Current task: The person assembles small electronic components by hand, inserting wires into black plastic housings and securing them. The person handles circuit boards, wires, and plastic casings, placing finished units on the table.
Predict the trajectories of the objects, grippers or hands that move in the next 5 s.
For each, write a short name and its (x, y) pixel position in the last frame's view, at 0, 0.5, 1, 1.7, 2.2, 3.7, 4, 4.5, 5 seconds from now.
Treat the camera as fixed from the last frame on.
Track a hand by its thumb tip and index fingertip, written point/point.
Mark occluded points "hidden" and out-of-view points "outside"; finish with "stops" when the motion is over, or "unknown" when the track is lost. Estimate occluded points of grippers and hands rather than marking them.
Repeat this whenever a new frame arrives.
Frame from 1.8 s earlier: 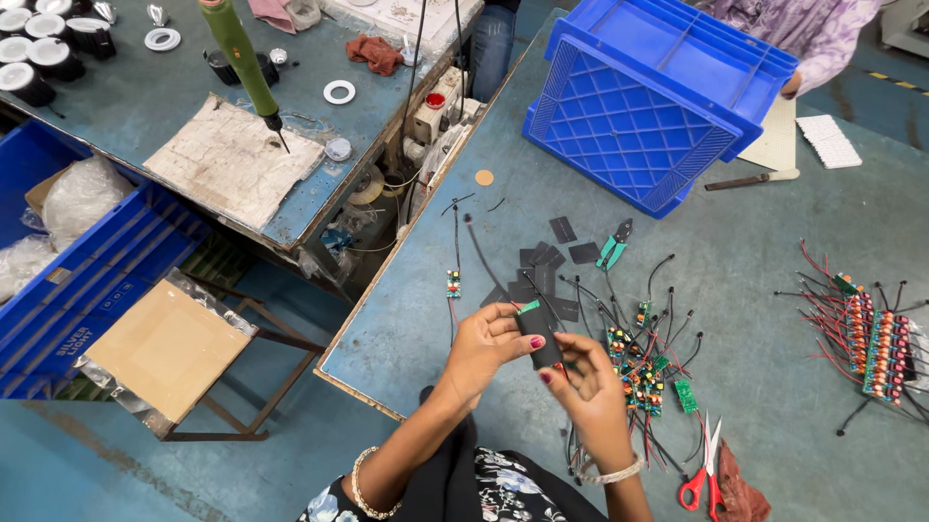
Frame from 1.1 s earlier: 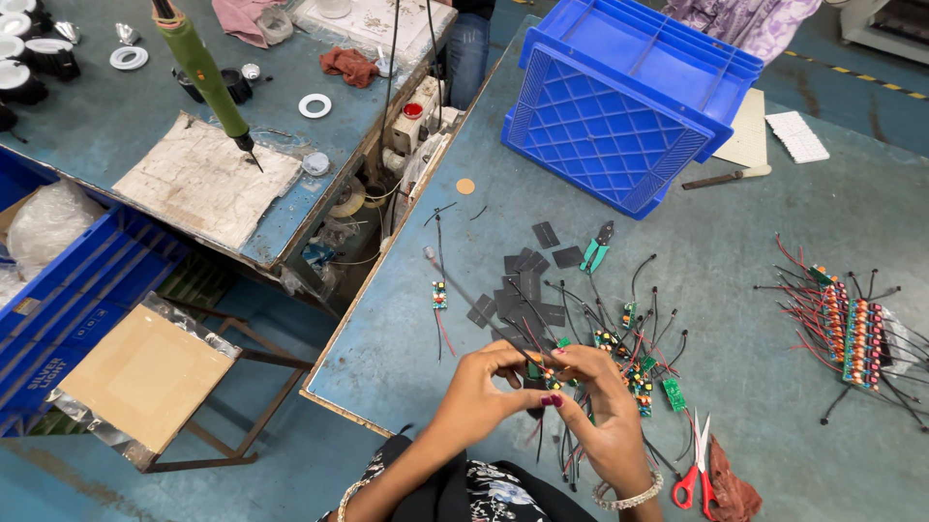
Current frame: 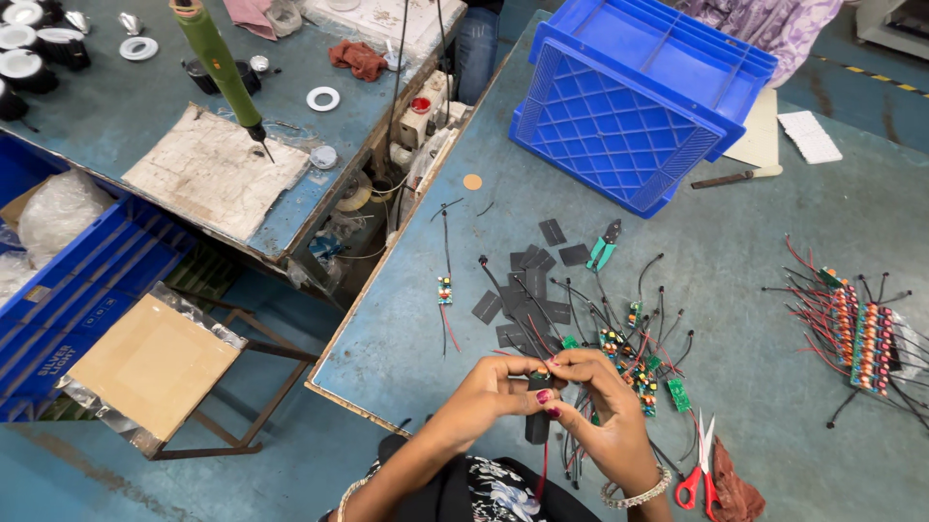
black heat-shrink sleeve: (537, 412) (535, 359) (515, 360) (507, 372) (505, 381) (505, 385) (507, 385) (503, 378) (508, 378)
small green circuit board with wires: (540, 378) (529, 337) (511, 332) (499, 342) (495, 347) (506, 372) stops
left hand: (546, 399)/(557, 377) (527, 359)/(515, 331) (497, 362)/(490, 340) (486, 362)/(477, 367) (490, 368)/(507, 337) (530, 387)/(524, 404) (533, 390)/(521, 410) (531, 380)/(528, 388) (537, 385)/(531, 369)
right hand: (548, 409)/(554, 374) (549, 373)/(555, 332) (522, 379)/(523, 346) (509, 393)/(511, 358) (519, 386)/(508, 367) (532, 381)/(513, 364) (535, 384)/(517, 369) (531, 377)/(511, 362) (540, 384)/(519, 362)

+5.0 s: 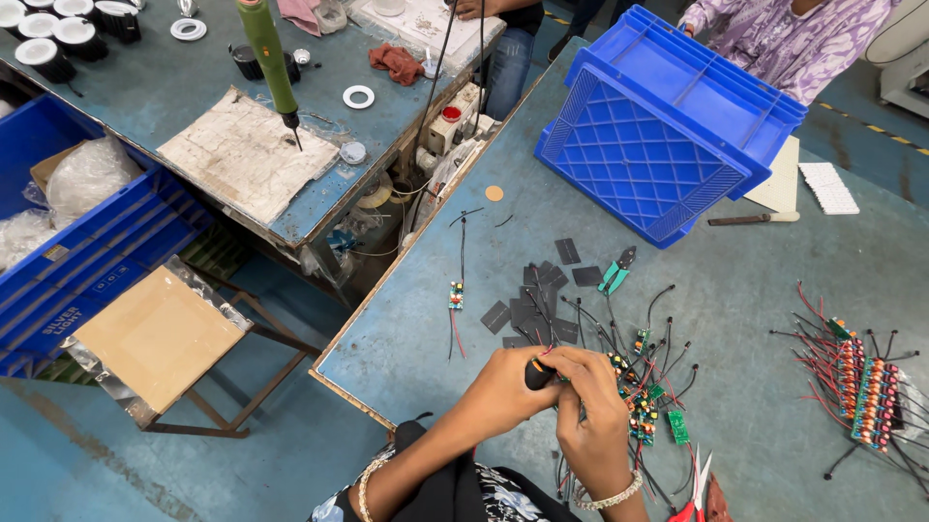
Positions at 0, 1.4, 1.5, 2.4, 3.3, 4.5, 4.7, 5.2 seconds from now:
black heat-shrink sleeve: (537, 376) (546, 356) (547, 357) (551, 358) (547, 363) (514, 330) (518, 333) (528, 350)
small green circuit board with wires: (540, 365) hidden hidden hidden hidden (520, 343) (525, 347) (533, 365)
left hand: (563, 386)/(557, 371) (571, 361)/(566, 363) (570, 363)/(567, 363) (577, 366)/(571, 364) (570, 373)/(565, 375) (523, 287)/(519, 303) (525, 288)/(522, 306) (536, 300)/(532, 320)
right hand: (568, 385)/(552, 360) (566, 360)/(557, 345) (567, 361)/(557, 345) (572, 365)/(561, 346) (572, 363)/(559, 348) (582, 341)/(576, 317) (572, 348)/(570, 325) (544, 372)/(554, 324)

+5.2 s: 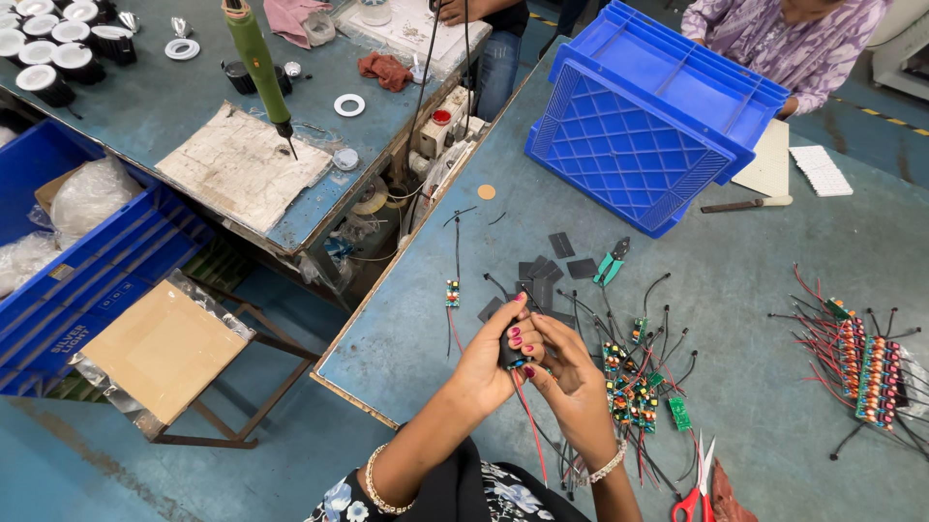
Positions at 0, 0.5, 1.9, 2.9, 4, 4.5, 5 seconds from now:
black heat-shrink sleeve: (511, 348) (514, 360) (553, 415) (532, 363) (432, 301) (394, 265) (439, 278)
small green circuit board with wires: (517, 362) (517, 373) (554, 404) hidden (420, 287) hidden hidden
small green circuit board with wires: (453, 293) (453, 293) (453, 293) (453, 293) (453, 293) (449, 287) (625, 332)
left hand: (516, 298)/(514, 318) (520, 308)/(520, 331) (584, 413)/(579, 430) (538, 325)/(550, 352) (426, 305)/(425, 295) (392, 266)/(395, 262) (441, 278)/(438, 273)
right hand: (527, 369)/(536, 320) (531, 374)/(539, 338) (608, 430)/(576, 420) (566, 406)/(588, 352) (507, 356)/(509, 338) (442, 291)/(452, 276) (619, 343)/(643, 331)

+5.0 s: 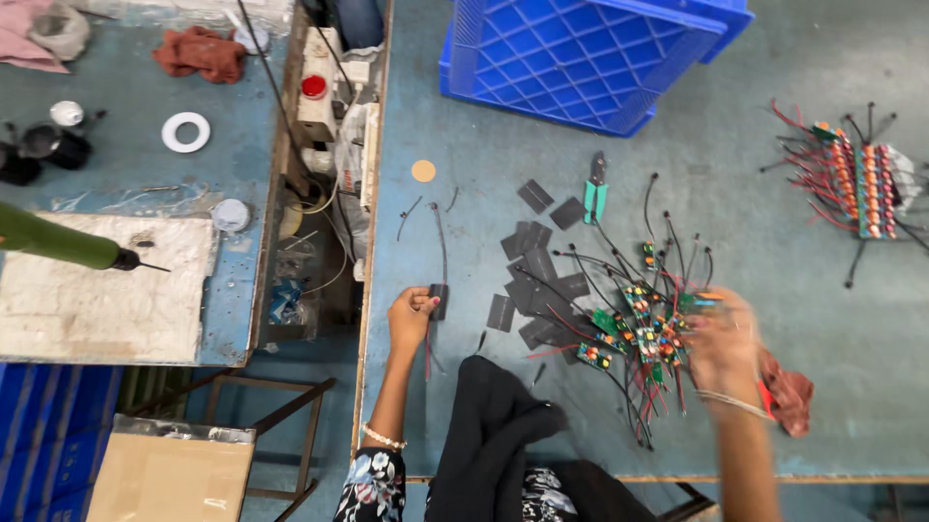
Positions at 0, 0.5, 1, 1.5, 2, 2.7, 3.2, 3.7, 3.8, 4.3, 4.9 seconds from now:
black heat-shrink sleeve: (437, 302) (458, 296) stops
small green circuit board with wires: (700, 303) (870, 422) (705, 388) (796, 453) (796, 453) (796, 453) (668, 380) (742, 399) (797, 445) outside (811, 514)
black heat-shrink sleeve: (501, 312) (515, 300) (556, 343) (676, 415) (698, 436) (666, 438) (605, 372) (594, 344) (595, 337) (602, 323) (663, 370)
left hand: (436, 298)/(429, 291) (530, 317)/(504, 296) (585, 350)/(566, 352) (720, 479)/(719, 421) (735, 500)/(739, 438) (684, 475)/(684, 437) (634, 387)/(630, 367) (595, 350)/(615, 341) (595, 345)/(617, 333) (601, 335)/(627, 323) (683, 383)/(689, 368)
right hand: (699, 319)/(716, 290) (850, 433)/(867, 406) (675, 382)/(691, 352) (701, 441)/(684, 436) (758, 476)/(761, 446) (722, 487)/(702, 463) (645, 379)/(661, 368) (731, 397)/(712, 383) (792, 428)/(758, 411) outside/(777, 507) (784, 472)/(738, 457)

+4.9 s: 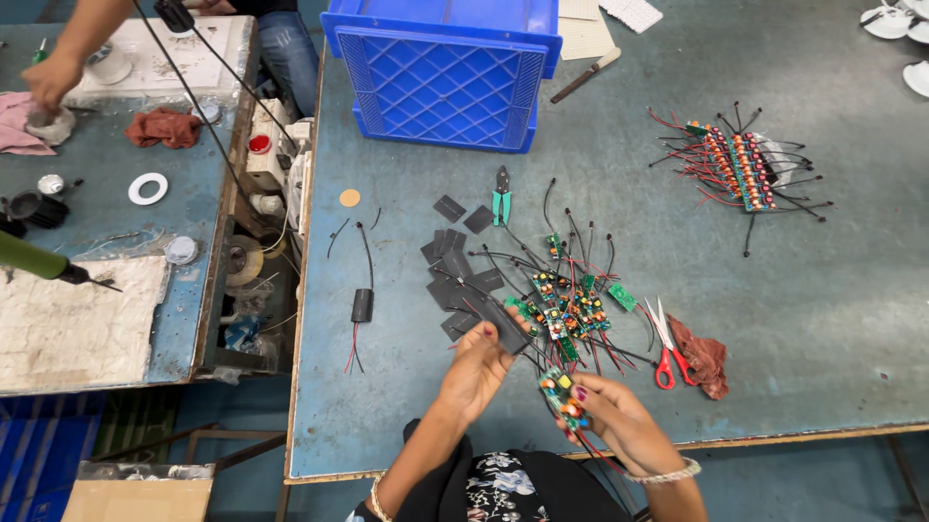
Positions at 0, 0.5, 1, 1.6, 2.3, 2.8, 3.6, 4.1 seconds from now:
small green circuit board with wires: (565, 403) (548, 392) (551, 390) (547, 393) (544, 396) (547, 396) (543, 391) (543, 384)
black heat-shrink sleeve: (505, 331) (515, 343) (516, 343) (518, 349) (516, 352) (515, 348) (508, 350) (502, 351)
left hand: (495, 327)/(508, 318) (499, 337)/(526, 325) (506, 343)/(522, 331) (513, 349)/(524, 327) (517, 359)/(529, 331) (511, 351)/(527, 333) (501, 353)/(522, 335) (503, 361)/(511, 335)
right hand: (581, 391)/(557, 391) (564, 381)/(545, 390) (569, 376)/(544, 381) (556, 383)/(548, 398) (557, 383)/(544, 401) (559, 385)/(545, 398) (557, 374)/(539, 391) (556, 373)/(537, 384)

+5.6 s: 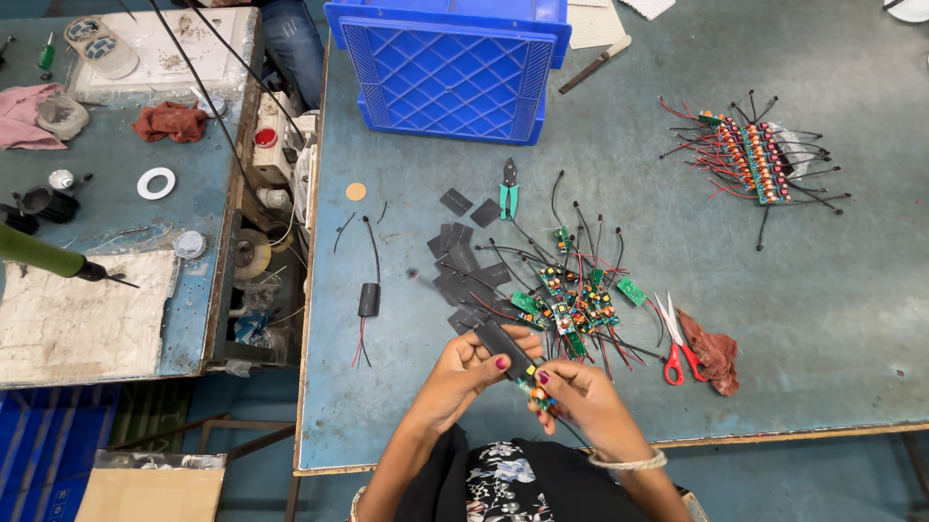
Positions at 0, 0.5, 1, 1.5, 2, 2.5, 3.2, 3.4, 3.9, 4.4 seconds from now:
small green circuit board with wires: (539, 389) (512, 382) (515, 384) (506, 378) (535, 366) (539, 371) (539, 374) (538, 382) (543, 393) (554, 382)
black heat-shrink sleeve: (502, 349) (486, 349) (486, 347) (486, 351) (513, 324) (514, 331) (519, 329) (515, 335) (511, 353) (526, 346)
left hand: (505, 362)/(519, 334) (484, 314)/(504, 349) (495, 318)/(521, 356) (476, 298)/(482, 337) (503, 336)/(517, 331) (511, 354)/(523, 354) (508, 346)/(529, 347) (504, 353)/(530, 349) (516, 388)/(535, 348) (536, 374)/(548, 349)
right hand: (543, 376)/(529, 386) (522, 375)/(508, 379) (531, 373)/(513, 378) (513, 374)/(505, 380) (542, 364)/(534, 363) (550, 370)/(538, 373) (550, 378)/(535, 390) (551, 384)/(537, 397) (556, 394)/(543, 409) (573, 387)/(548, 392)

